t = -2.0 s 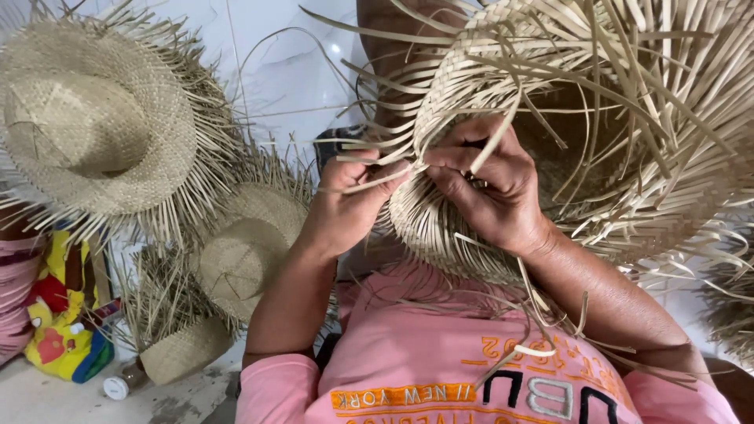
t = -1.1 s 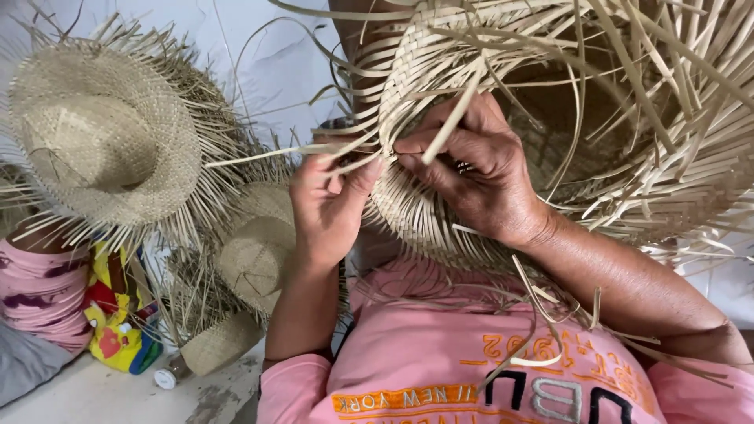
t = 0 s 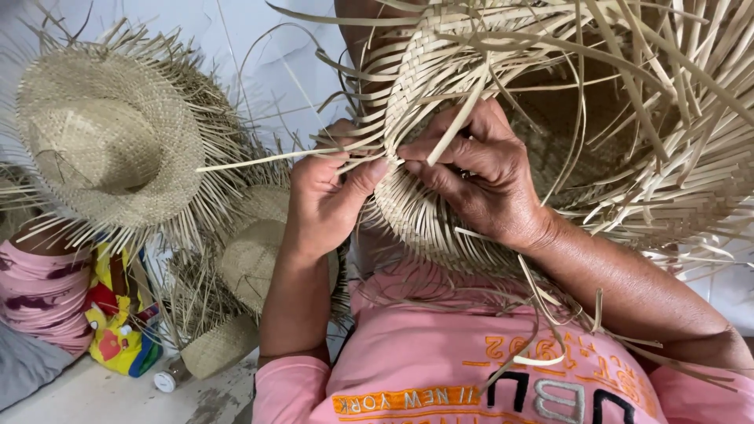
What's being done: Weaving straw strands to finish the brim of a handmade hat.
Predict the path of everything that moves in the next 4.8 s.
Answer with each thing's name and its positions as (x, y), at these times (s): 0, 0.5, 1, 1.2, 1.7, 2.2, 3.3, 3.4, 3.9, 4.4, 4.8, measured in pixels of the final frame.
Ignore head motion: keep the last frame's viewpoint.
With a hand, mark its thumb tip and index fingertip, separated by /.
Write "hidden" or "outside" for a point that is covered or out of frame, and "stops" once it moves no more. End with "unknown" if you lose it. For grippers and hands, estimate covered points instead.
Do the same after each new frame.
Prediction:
unfinished straw hat with long loose strands: (565, 108) (572, 109) (571, 112) (574, 115) (588, 100) (592, 103) (580, 107) (580, 107) (581, 107) stops
left hand: (382, 170)/(380, 170) (390, 172)/(391, 152) (386, 177)/(372, 153) (388, 169)/(381, 156) (389, 166)/(382, 154) (392, 168)/(388, 148) (376, 164)/(361, 149) (375, 161)/(363, 145) (386, 165)/(386, 138) (389, 169)/(382, 142) (394, 162)/(385, 150)
right hand: (411, 174)/(403, 158) (414, 170)/(407, 154) (411, 174)/(401, 160) (409, 175)/(402, 159) (413, 177)/(419, 172) (413, 174)/(411, 158) (410, 166)/(412, 145) (408, 166)/(410, 145) (406, 168)/(400, 154) (410, 173)/(408, 154) (415, 175)/(408, 151)

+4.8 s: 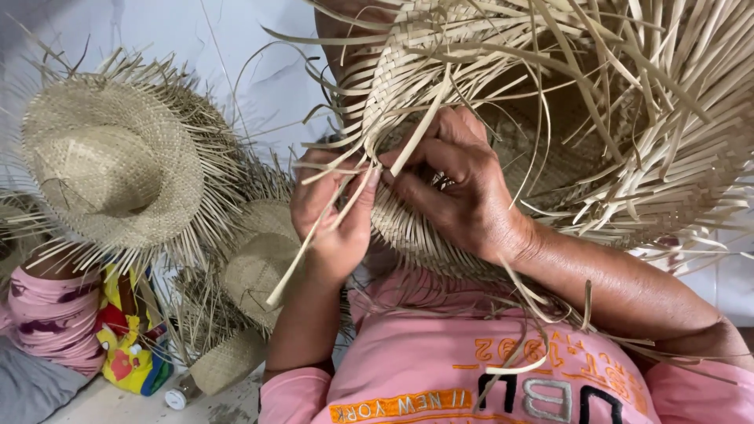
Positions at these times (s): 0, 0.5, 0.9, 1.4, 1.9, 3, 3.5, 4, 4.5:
left hand: (376, 175)/(366, 164) (377, 185)/(373, 166) (371, 187)/(337, 164) (373, 185)/(358, 159) (371, 180)/(364, 164) (380, 189)/(378, 168) (373, 199)/(350, 173) (342, 177)/(345, 157) (334, 161)/(343, 122)
right hand: (395, 188)/(386, 166) (391, 186)/(392, 171) (394, 184)/(390, 169) (399, 173)/(393, 160) (398, 170)/(392, 150) (398, 189)/(404, 181) (415, 176)/(410, 150) (401, 173)/(399, 156) (442, 139)/(449, 134)

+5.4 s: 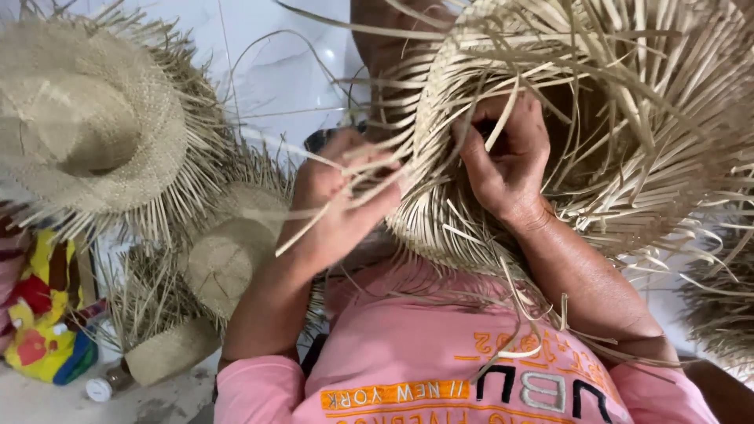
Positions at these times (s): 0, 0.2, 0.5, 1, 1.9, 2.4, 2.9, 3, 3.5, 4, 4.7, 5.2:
unfinished straw hat with long loose strands: (577, 127) (555, 125) (553, 126) (573, 113) (566, 112) (570, 122) (569, 123) (565, 124) (555, 118) (553, 114) stops
left hand: (397, 188)/(398, 160) (379, 158)/(380, 143) (373, 160)/(371, 151) (435, 183)/(445, 159) (533, 215)/(532, 158) (396, 212)/(395, 199) (396, 194)/(387, 149) (394, 166)/(393, 149) (371, 145)/(369, 140) (383, 132)/(383, 148) (382, 137)/(376, 133) (391, 144)/(393, 132)
right hand: (462, 129)/(468, 124) (451, 127)/(462, 124) (455, 124)/(468, 123) (470, 121)/(480, 121) (467, 122)/(467, 119) (462, 119)/(468, 118) (463, 117)/(475, 116) (459, 117)/(471, 118) (458, 110)/(469, 107) (455, 111)/(464, 104) (457, 113)/(465, 110) (434, 112)/(445, 93)

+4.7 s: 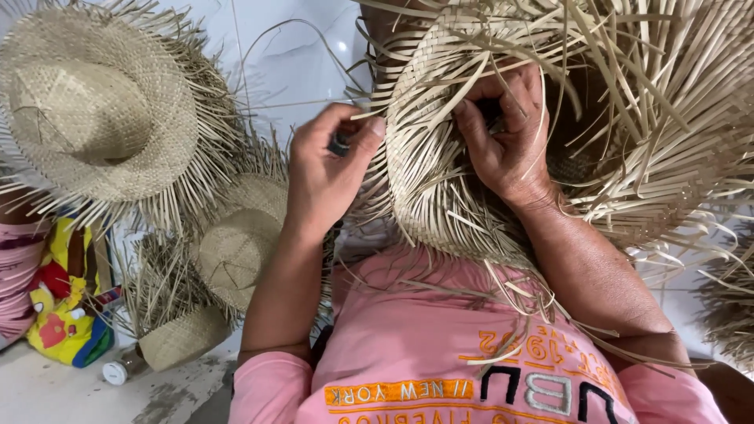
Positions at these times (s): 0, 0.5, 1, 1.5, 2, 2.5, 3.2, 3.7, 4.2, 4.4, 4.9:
unfinished straw hat with long loose strands: (568, 104) (563, 102) (571, 98) (569, 97) (564, 92) (570, 87) (586, 87) (586, 87) (576, 96) (574, 94) (566, 99)
left hand: (381, 131)/(375, 126) (390, 138)/(392, 125) (339, 127)/(320, 113) (404, 131)/(392, 129) (376, 101)/(380, 110) (376, 108)/(384, 118) (396, 116)/(397, 103) (398, 109)/(399, 108) (392, 107)/(389, 106) (389, 108)/(388, 107) (400, 99)/(392, 110)
right hand: (460, 104)/(468, 101) (435, 105)/(446, 84) (462, 94)/(460, 86) (452, 104)/(458, 88) (429, 104)/(441, 88) (423, 110)/(427, 100) (427, 102)/(442, 94) (452, 102)/(446, 72) (448, 89)/(452, 81) (447, 89)/(452, 84) (445, 97)/(449, 83)

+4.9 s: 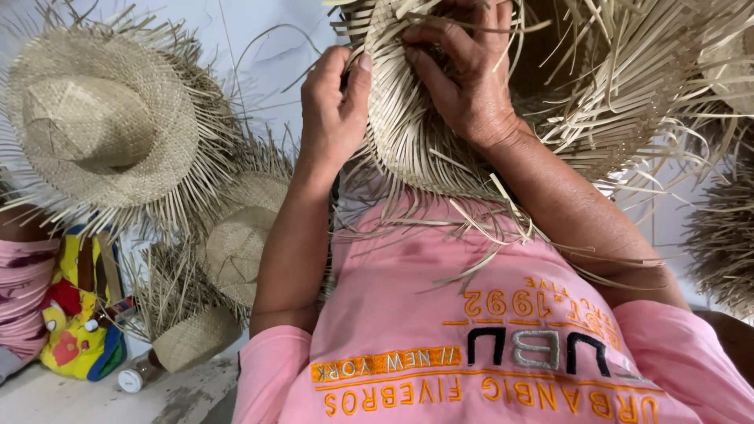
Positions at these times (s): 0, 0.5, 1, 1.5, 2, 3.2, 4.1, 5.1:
unfinished straw hat with long loose strands: (530, 38) (528, 41) (541, 46) (526, 31) (524, 45) (525, 21) (542, 14) (533, 26)
left hand: (367, 62)/(361, 75) (367, 121)/(358, 130) (331, 148)/(335, 147) (415, 146)/(392, 88) (392, 144)/(392, 113) (356, 71)/(323, 36) (381, 112)/(384, 71) (358, 101)/(359, 68)
right hand: (411, 54)/(410, 36) (409, 55)/(410, 38) (409, 55)/(412, 37) (479, 55)/(476, 30) (451, 127)/(457, 123) (432, 91)/(429, 67) (397, 93)/(404, 78) (421, 73)/(415, 59)

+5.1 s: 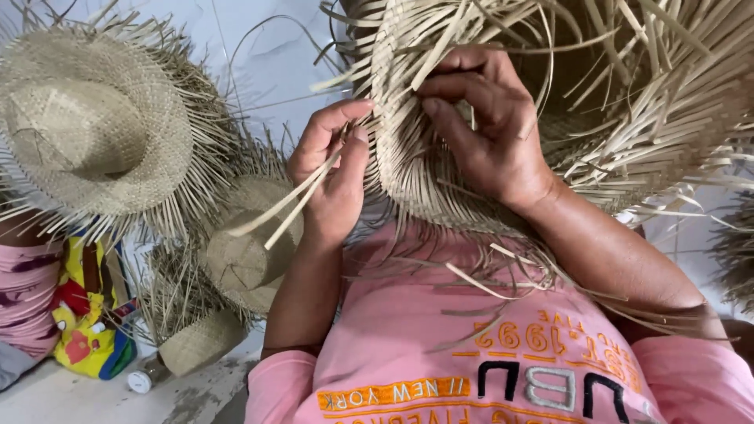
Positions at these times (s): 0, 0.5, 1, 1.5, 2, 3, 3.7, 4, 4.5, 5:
left hand: (363, 138)/(364, 108) (409, 154)/(367, 84) (389, 116)/(365, 88) (363, 124)/(360, 99) (367, 132)/(352, 85) (378, 99)/(373, 63) (377, 108)/(371, 69) (372, 107)/(369, 66) (384, 91)/(377, 65) (385, 95)/(376, 53)
right hand: (430, 111)/(423, 97) (393, 133)/(378, 99) (424, 154)/(395, 137) (433, 130)/(397, 73) (385, 164)/(365, 118) (413, 144)/(392, 99) (406, 156)/(378, 125) (402, 157)/(377, 124) (408, 146)/(392, 101) (412, 146)/(390, 101)

